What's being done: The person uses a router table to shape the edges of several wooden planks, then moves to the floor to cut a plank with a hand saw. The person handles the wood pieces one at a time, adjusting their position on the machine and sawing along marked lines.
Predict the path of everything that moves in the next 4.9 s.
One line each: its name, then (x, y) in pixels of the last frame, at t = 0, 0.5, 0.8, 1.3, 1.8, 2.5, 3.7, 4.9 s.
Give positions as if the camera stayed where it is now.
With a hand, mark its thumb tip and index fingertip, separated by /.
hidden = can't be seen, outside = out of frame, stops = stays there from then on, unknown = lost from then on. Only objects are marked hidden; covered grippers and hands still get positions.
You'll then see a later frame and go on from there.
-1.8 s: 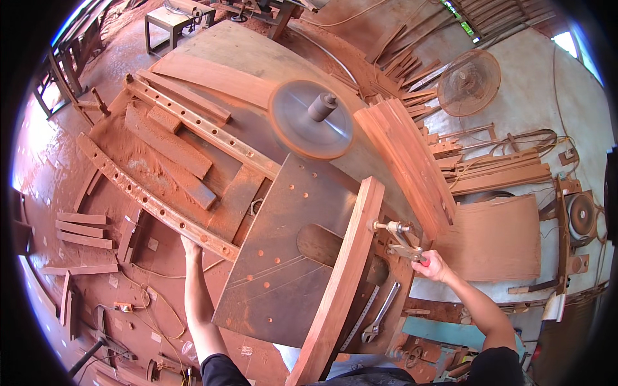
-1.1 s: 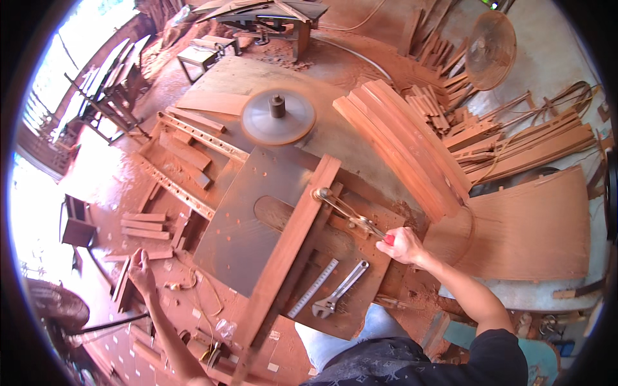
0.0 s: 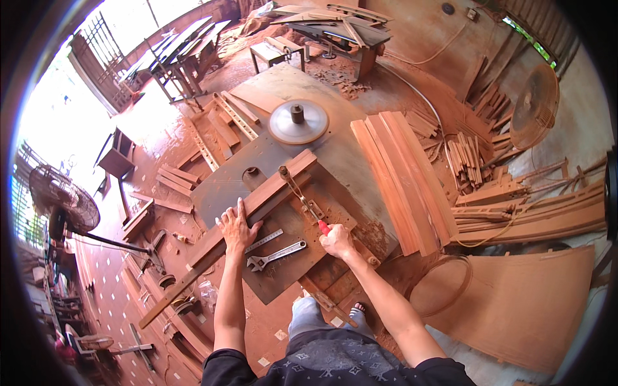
curved reddish wooden plank: (242, 211) (242, 207) (241, 202) (241, 200) (241, 199) (241, 196) stops
toggle clamp with red handle: (308, 205) (301, 201) (296, 200) (294, 197) (292, 197) (289, 196) (288, 193) (285, 193)
metal sliding table with wooden fence: (267, 212) (267, 210) (265, 207) (265, 205) (263, 203) (263, 202) (262, 200) (259, 199)
left hand: (260, 225)/(239, 201) (263, 215)/(233, 198) (259, 212)/(232, 195) (257, 211)/(230, 192) (255, 211)/(231, 191) (253, 210)/(230, 191) stops
right hand: (323, 236)/(327, 237) (316, 228)/(319, 233) (311, 226)/(316, 230) (308, 226)/(312, 230) (306, 224)/(311, 229) (303, 222)/(308, 227) (300, 220)/(306, 225) (295, 218)/(303, 225)

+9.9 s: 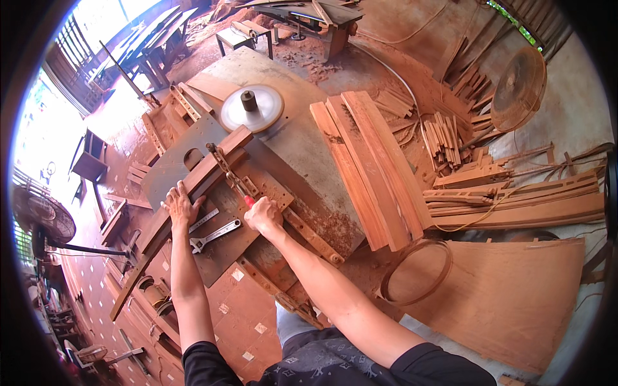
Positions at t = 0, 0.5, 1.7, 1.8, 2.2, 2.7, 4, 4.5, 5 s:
curved reddish wooden plank: (191, 183) (195, 178) (193, 175) (193, 175) (190, 175) (190, 174) (182, 166) (188, 174) (211, 204)
toggle clamp with red handle: (235, 181) (238, 177) (237, 175) (238, 175) (233, 176) (232, 174) (224, 159) (234, 170) (269, 208)
metal sliding table with wooden fence: (212, 190) (216, 186) (214, 184) (215, 183) (211, 185) (210, 183) (205, 174) (214, 181) (235, 211)
right hand: (247, 205)/(257, 216) (252, 206)/(260, 209) (248, 207)/(252, 213) (249, 205)/(253, 210) (244, 202)/(251, 208) (244, 197)/(251, 204) (236, 189)/(244, 191) (250, 197)/(257, 201) (278, 228)/(287, 222)

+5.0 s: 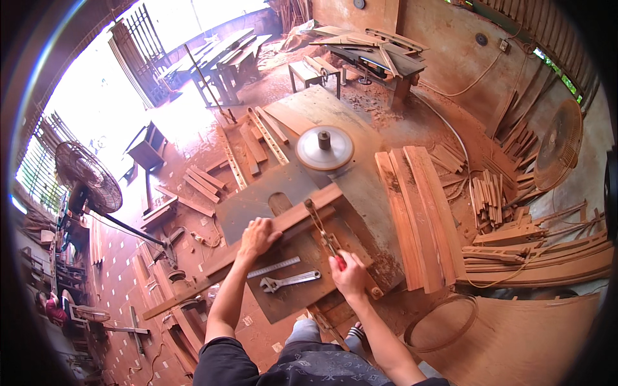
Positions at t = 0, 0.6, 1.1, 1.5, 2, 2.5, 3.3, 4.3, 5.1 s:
curved reddish wooden plank: (273, 226) (235, 228) (158, 197) (213, 209) (258, 223) (278, 222) (297, 219) (292, 219) (283, 225)
toggle clamp with red handle: (328, 239) (333, 243) (335, 243) (333, 243) (331, 241) (328, 240) (326, 244) (324, 253) (318, 232)
left hand: (281, 234)/(270, 223) (236, 250)/(230, 235) (154, 186)/(160, 191) (196, 213)/(203, 213) (242, 232)/(247, 245) (268, 245)/(260, 227) (265, 251)/(261, 232) (269, 250)/(263, 233) (262, 251)/(249, 225)
right hand: (333, 257)/(341, 253) (344, 268)/(349, 264) (346, 268)/(353, 264) (343, 267)/(348, 264) (341, 265)/(346, 264) (339, 267)/(343, 273) (335, 276)/(342, 270) (340, 284)/(348, 279) (329, 256)/(334, 268)

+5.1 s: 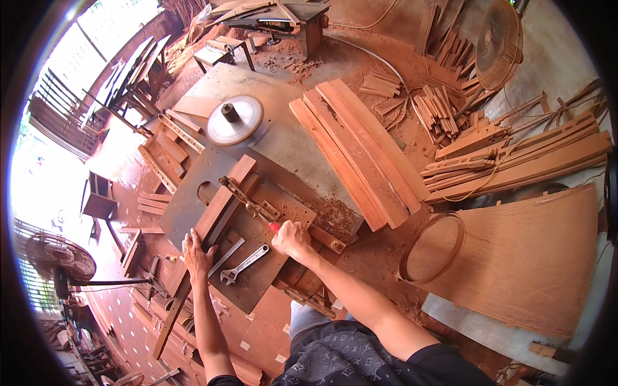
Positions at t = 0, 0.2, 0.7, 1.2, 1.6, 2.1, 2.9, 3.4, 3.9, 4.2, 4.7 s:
curved reddish wooden plank: (210, 216) (205, 217) (202, 206) (198, 209) (198, 207) (177, 219) (180, 211) (210, 235) stops
toggle clamp with red handle: (253, 207) (246, 203) (240, 194) (235, 196) (234, 196) (236, 192) (233, 187) (248, 200) (259, 212) (267, 211) (262, 213)
metal sliding table with wooden fence: (233, 221) (226, 218) (222, 209) (217, 212) (216, 212) (215, 209) (215, 203) (226, 214) (234, 225) stops
curved orange wooden plank: (337, 162) (337, 162) (337, 162) (337, 162) (337, 162) (337, 162) (337, 162) (337, 162) (337, 162) (340, 162) (330, 185)
left hand: (214, 249)/(191, 229) (210, 242)/(187, 225) (206, 232)/(184, 215) (203, 235)/(181, 218) (202, 235)/(179, 218) (203, 228)/(179, 213) (202, 225)/(178, 208) (228, 226)/(211, 220) (285, 222)/(291, 225) (291, 220)/(294, 224) (286, 222)/(290, 226)
right hand: (274, 227)/(284, 237) (264, 218)/(275, 233) (254, 215)/(266, 219) (248, 216)/(263, 219) (248, 214)/(261, 220) (256, 215)/(263, 215) (253, 211)/(260, 210) (269, 221)/(277, 224) (283, 242)/(290, 227) (374, 225)/(382, 232) (366, 250)/(377, 240)

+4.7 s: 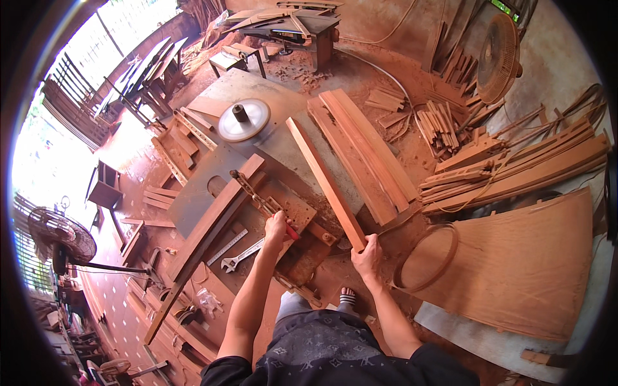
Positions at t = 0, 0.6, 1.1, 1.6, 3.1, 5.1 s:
curved reddish wooden plank: (215, 210) (215, 210) (215, 210) (215, 210) (215, 210) (195, 191)
toggle clamp with red handle: (262, 203) (261, 204) (263, 204) (264, 204) (268, 203) (237, 185)
metal sliding table with wooden fence: (238, 213) (236, 214) (237, 215) (237, 216) (240, 214) (218, 198)
curved orange wooden plank: (326, 183) (326, 185) (380, 242) (350, 183) (346, 171) (337, 164)
left hand: (282, 213)/(286, 217) (282, 213)/(285, 217) (282, 214)/(286, 218) (284, 213)/(289, 218) (287, 212)/(292, 217) (207, 212)/(184, 199)
right hand: (356, 245)/(367, 236) (351, 249)/(360, 251) (403, 305)/(410, 314) (377, 233)/(388, 244) (375, 222)/(384, 231) (255, 208)/(262, 215)

